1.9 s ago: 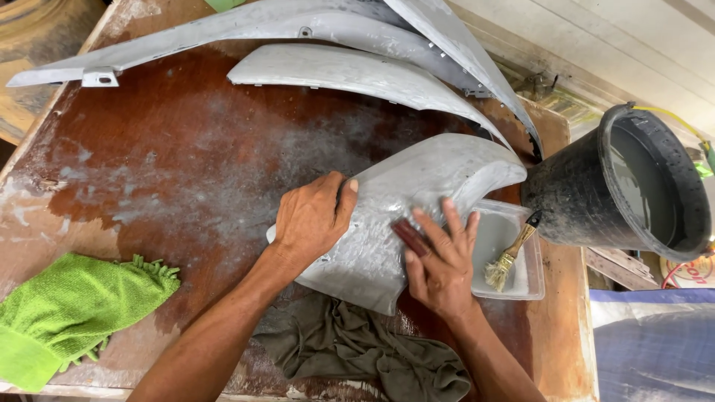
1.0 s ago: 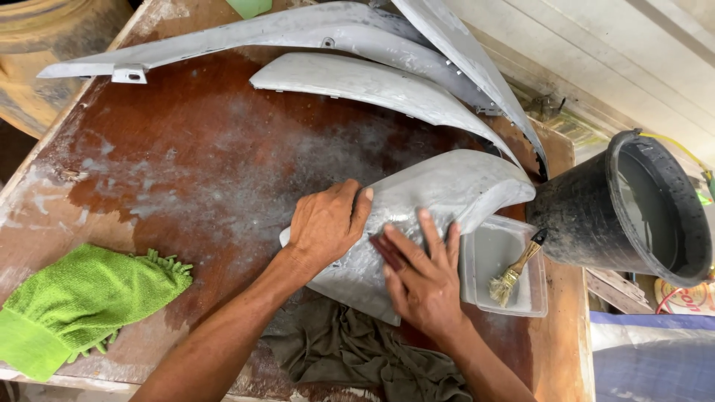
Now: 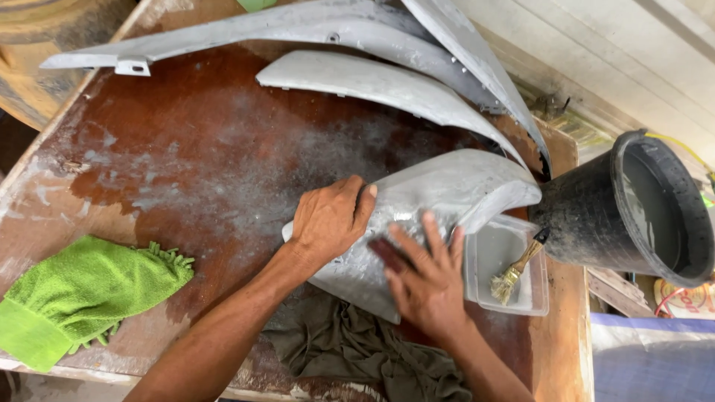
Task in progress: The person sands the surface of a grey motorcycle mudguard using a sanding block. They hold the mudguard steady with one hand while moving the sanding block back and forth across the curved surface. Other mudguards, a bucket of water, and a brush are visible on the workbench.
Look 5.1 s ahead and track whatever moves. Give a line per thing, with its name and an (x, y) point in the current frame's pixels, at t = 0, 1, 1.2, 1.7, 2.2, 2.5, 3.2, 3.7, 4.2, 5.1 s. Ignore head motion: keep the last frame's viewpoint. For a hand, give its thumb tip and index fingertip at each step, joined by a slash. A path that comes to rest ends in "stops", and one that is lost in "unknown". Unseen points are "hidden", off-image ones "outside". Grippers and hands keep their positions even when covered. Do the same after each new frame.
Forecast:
dark red sanding block: (388, 255) (365, 305) (376, 309) (383, 313) (388, 313) (380, 309) (383, 310) (408, 318) (403, 315) (404, 288)
right hand: (388, 262)/(380, 254) (372, 316)/(356, 299) (390, 325)/(372, 309) (394, 324)/(372, 309) (398, 326)/(379, 311) (393, 323)/(375, 309) (392, 322)/(379, 313) (416, 332)/(401, 320) (411, 324)/(397, 313) (405, 300)/(397, 286)

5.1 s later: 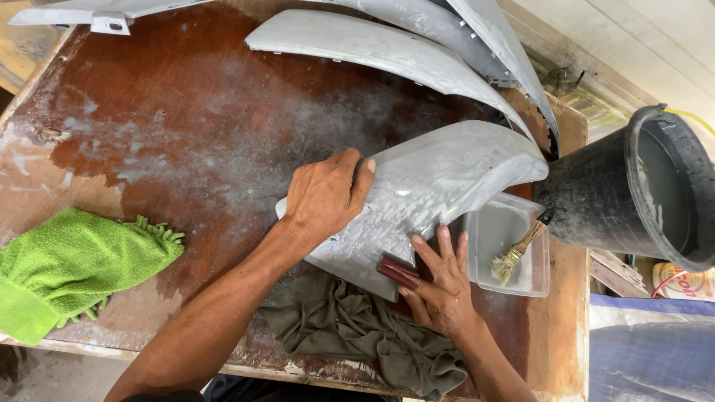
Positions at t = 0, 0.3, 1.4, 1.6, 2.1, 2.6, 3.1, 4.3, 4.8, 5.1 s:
dark red sanding block: (399, 271) (403, 293) (385, 286) (372, 272) (365, 278) (371, 291) (367, 289) (408, 253) (388, 279) (395, 252)
right hand: (400, 284)/(393, 270) (405, 300)/(395, 287) (390, 296)/(378, 280) (377, 283)/(366, 268) (369, 288)/(358, 273) (380, 305)/(376, 296) (373, 300)/(360, 281) (403, 264)/(402, 263) (388, 287)/(380, 277) (394, 261)/(394, 264)

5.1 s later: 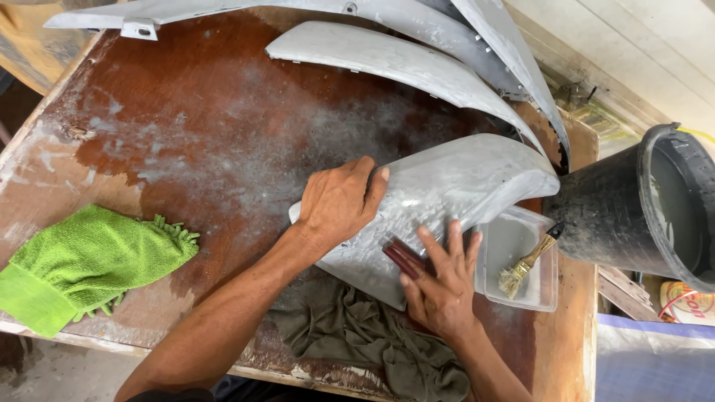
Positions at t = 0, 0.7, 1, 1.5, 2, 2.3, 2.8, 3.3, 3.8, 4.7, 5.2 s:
dark red sanding block: (404, 259) (383, 272) (380, 285) (401, 257) (406, 255) (406, 257) (396, 271) (413, 259) (424, 242) (431, 229) (422, 237)
right hand: (403, 268)/(402, 271) (386, 279)/(383, 276) (383, 296)/(374, 282) (400, 265)/(394, 260) (406, 262)/(402, 262) (407, 264)/(400, 264) (395, 281)/(391, 275) (413, 268)/(406, 254) (421, 254)/(416, 239) (426, 239)/(421, 228) (420, 250)/(414, 249)

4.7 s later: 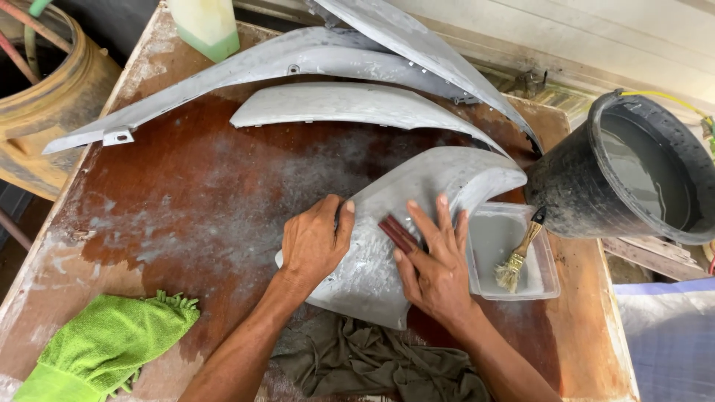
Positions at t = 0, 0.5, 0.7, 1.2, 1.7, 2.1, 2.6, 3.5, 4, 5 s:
dark red sanding block: (400, 237) (398, 247) (401, 251) (419, 237) (426, 232) (413, 240) (385, 288) (377, 305) (373, 293) (370, 313)
right hand: (397, 248)/(392, 238) (397, 258)/(395, 259) (402, 260)/(397, 254) (416, 249)/(410, 232) (420, 244)/(416, 223) (410, 253)/(405, 242) (386, 303)/(379, 287) (380, 316)/(368, 300) (378, 305)/(372, 293) (376, 329)/(369, 320)

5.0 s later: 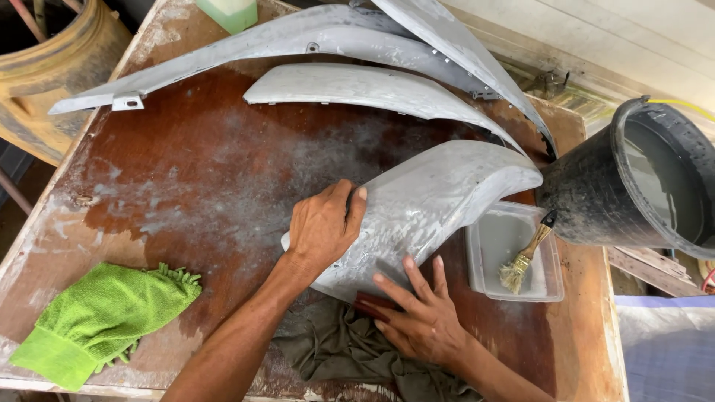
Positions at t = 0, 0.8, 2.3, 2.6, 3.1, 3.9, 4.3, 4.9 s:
dark red sanding block: (377, 306) (376, 304) (410, 257) (408, 254) (409, 255) (406, 253) (403, 263) (385, 288)
left hand: (358, 193)/(345, 208) (358, 194)/(345, 208) (355, 217)/(341, 180) (393, 327)/(371, 231) (361, 264)/(352, 220) (374, 268)/(351, 219) (352, 236)/(343, 201) (354, 198)/(348, 201)
right hand: (382, 322)/(376, 312) (379, 319)/(377, 308) (406, 270)/(401, 255) (406, 270)/(401, 251) (405, 269)/(400, 251) (403, 267)/(397, 252) (400, 278)/(395, 262) (389, 301)/(381, 289)

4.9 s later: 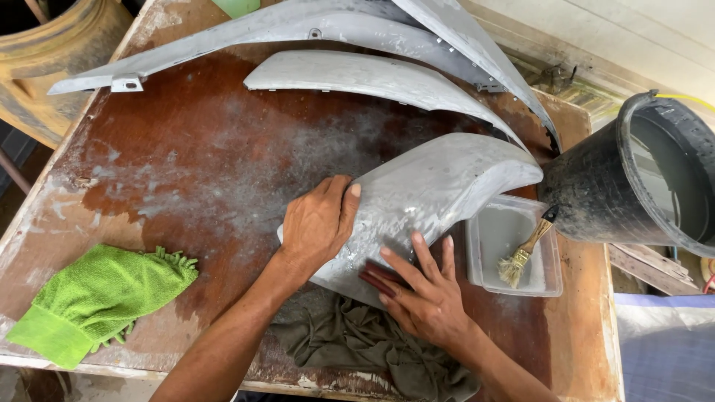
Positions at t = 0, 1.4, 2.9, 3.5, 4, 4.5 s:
dark red sanding block: (381, 279) (380, 264) (381, 276) (376, 261) (401, 246) (371, 271)
right hand: (385, 292)/(377, 279) (382, 275)/(382, 266) (385, 287)/(378, 277) (379, 271)/(379, 269) (397, 254)/(393, 249) (371, 283)/(372, 277)

